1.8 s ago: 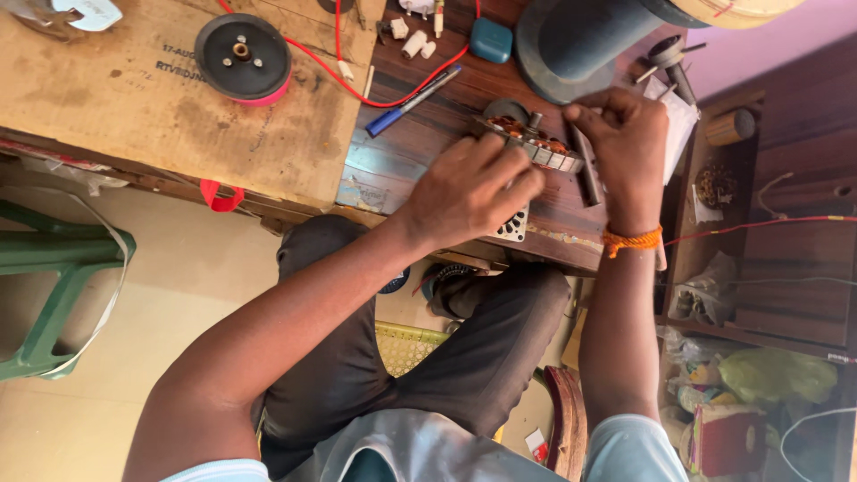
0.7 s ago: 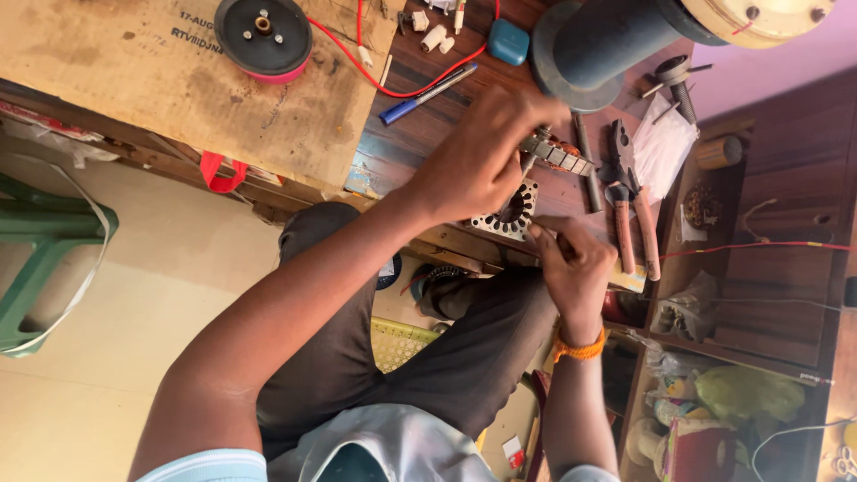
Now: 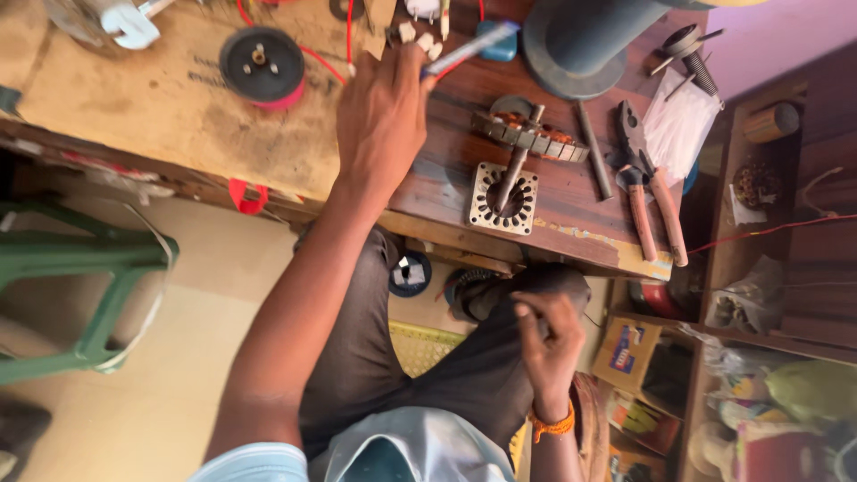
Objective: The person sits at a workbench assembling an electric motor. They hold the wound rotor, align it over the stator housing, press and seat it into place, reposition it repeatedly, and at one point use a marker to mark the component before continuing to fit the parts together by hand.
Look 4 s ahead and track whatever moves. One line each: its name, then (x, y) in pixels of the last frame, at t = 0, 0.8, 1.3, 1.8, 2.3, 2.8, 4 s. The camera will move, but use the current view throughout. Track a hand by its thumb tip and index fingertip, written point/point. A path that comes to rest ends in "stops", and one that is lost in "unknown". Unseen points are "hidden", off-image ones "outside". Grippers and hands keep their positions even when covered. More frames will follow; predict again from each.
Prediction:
marker pen with grey barrel: (469, 50) (527, 336) (577, 279) (643, 205) (628, 209) (621, 201) (553, 198)
blue marker cap: (428, 72) (485, 294) (493, 213) (504, 109) (501, 112) (504, 111) (470, 155)
left hand: (429, 93)/(421, 73) (473, 312)/(479, 297) (440, 169)/(475, 152) (529, 166)/(538, 133) (530, 164)/(536, 133) (532, 165)/(537, 133) (487, 119)/(512, 66)
right hand: (523, 305)/(523, 296) (504, 334)/(499, 315) (775, 402)/(781, 350) (586, 170)/(601, 160) (562, 169)/(574, 160) (560, 166)/(570, 158) (517, 184)/(525, 162)

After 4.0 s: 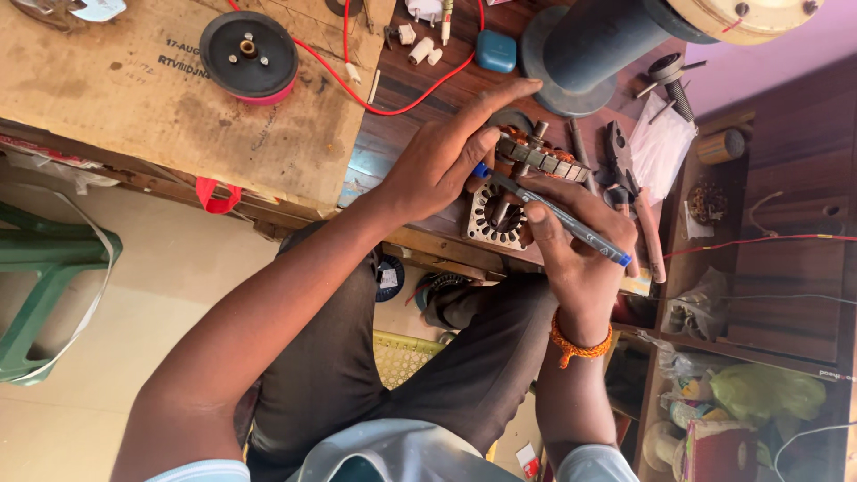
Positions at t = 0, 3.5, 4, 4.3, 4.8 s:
marker pen with grey barrel: (560, 218) hidden hidden (490, 118) (490, 118)
blue marker cap: (481, 170) hidden hidden (456, 153) (456, 153)

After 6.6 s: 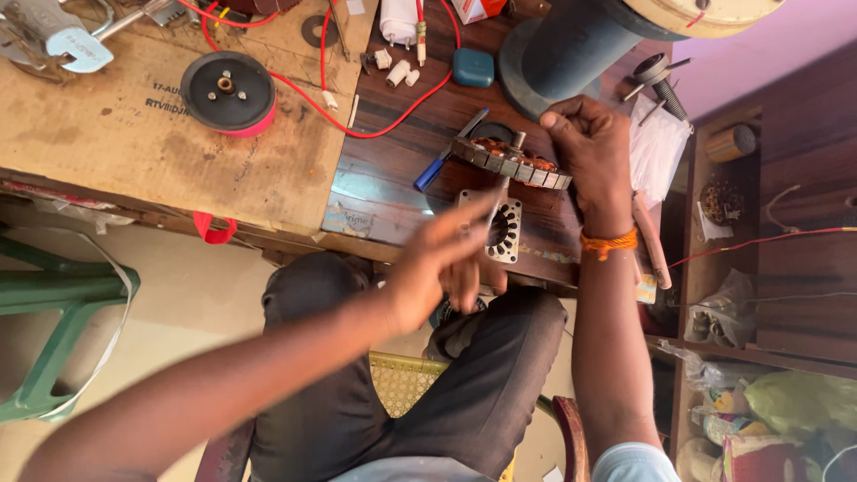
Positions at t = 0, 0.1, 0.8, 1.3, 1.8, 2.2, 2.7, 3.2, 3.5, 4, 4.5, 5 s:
left hand: (486, 247)/(508, 211) (498, 286)/(513, 243) (509, 192)/(549, 92) (508, 190)/(551, 142) (501, 198)/(487, 194) (501, 192)/(483, 187) (501, 188)/(492, 186) (496, 188)/(545, 135) (491, 193)/(537, 145) (503, 210)/(521, 201) (515, 203)/(497, 195) (519, 187)/(503, 181)
right hand: (542, 118)/(544, 122) (544, 116)/(546, 121) (587, 177)/(593, 174) (499, 239)/(503, 232) (569, 234)/(573, 223) (535, 131)/(540, 131) (545, 120)/(551, 120) (605, 164)/(611, 164) (546, 220)/(550, 213) (525, 254)/(529, 243) (546, 168)/(552, 160) (541, 125)/(544, 129)

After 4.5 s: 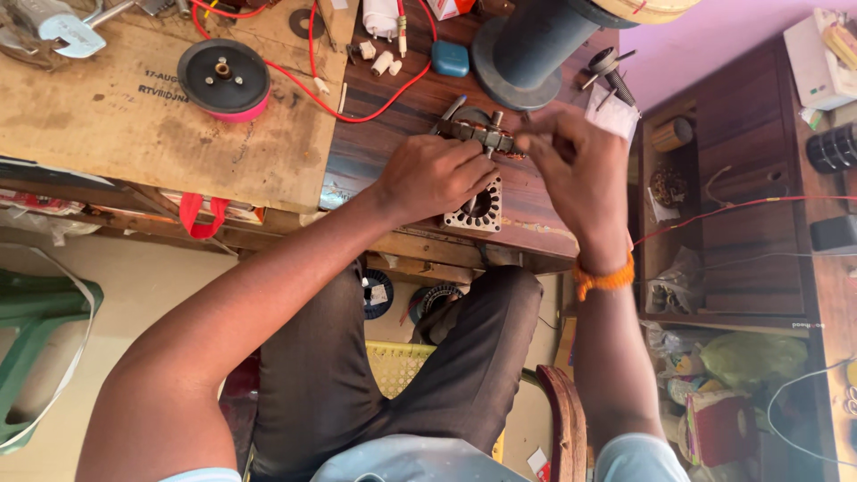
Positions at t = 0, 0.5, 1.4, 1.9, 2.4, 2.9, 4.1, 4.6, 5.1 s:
left hand: (498, 175)/(482, 169) (501, 160)/(487, 155) (479, 170)/(514, 124) (479, 171)/(523, 160) (493, 172)/(478, 168) (502, 170)/(479, 162) (479, 159)/(511, 119) (479, 162)/(512, 126) (498, 174)/(500, 171)
right hand: (524, 142)/(528, 134) (514, 108)/(516, 113) (525, 180)/(527, 173) (496, 206)/(496, 197) (537, 189)/(543, 177) (510, 116)/(512, 117) (533, 178)/(540, 170) (528, 179)/(528, 169) (503, 217)/(506, 199)

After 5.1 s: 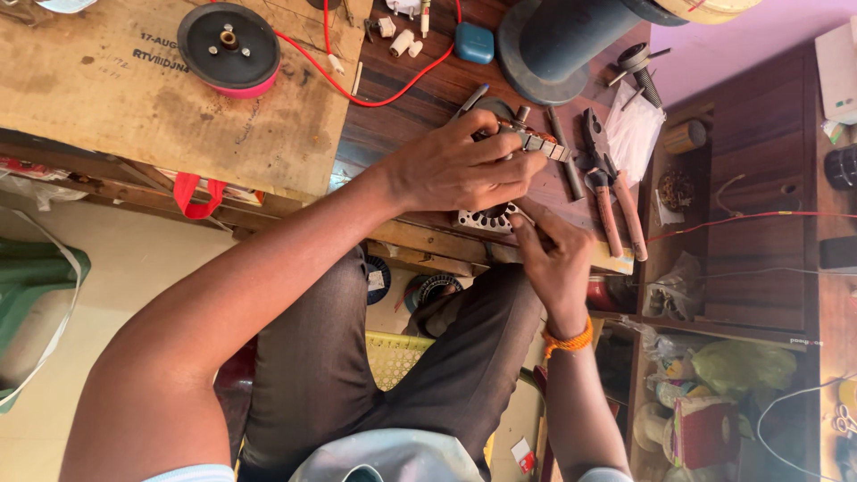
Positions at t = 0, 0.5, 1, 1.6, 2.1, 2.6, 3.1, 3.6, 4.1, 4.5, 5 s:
left hand: (518, 174)/(521, 171) (510, 180)/(504, 176) (523, 177)/(503, 173) (517, 163)/(499, 164) (537, 159)/(608, 64) (521, 167)/(569, 55) (504, 171)/(544, 167) (508, 167)/(497, 169) (502, 167)/(486, 169) (505, 163)/(554, 136) (493, 160)/(547, 80)
right hand: (517, 217)/(522, 199) (529, 232)/(531, 214) (549, 140)/(547, 130) (546, 99)/(546, 93) (607, 136)/(613, 139) (562, 185)/(568, 180) (501, 223)/(505, 214) (549, 176)/(559, 167) (518, 107)/(524, 99) (541, 112)/(552, 107) (557, 166)/(565, 158)

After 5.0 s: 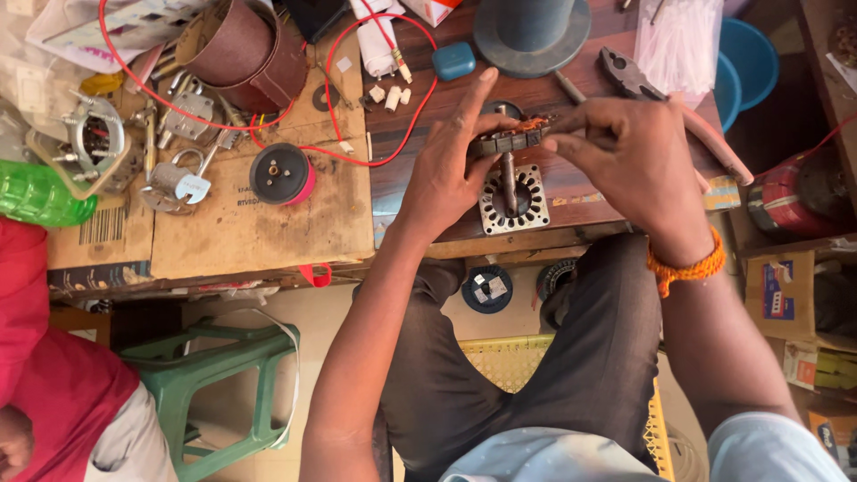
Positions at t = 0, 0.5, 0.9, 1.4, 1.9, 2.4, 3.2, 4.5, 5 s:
left hand: (498, 160)/(487, 81) (502, 161)/(495, 86) (509, 177)/(520, 161) (508, 175)/(497, 178) (508, 169)/(496, 176) (521, 163)/(514, 93) (507, 167)/(502, 104) (515, 166)/(510, 163) (512, 170)/(510, 154)
right hand: (553, 141)/(561, 129) (527, 188)/(535, 179) (545, 217)/(547, 205) (525, 149)/(532, 139) (514, 101)/(515, 90) (559, 77)/(569, 67) (537, 190)/(532, 184) (520, 104)/(523, 100) (544, 87)/(552, 83)

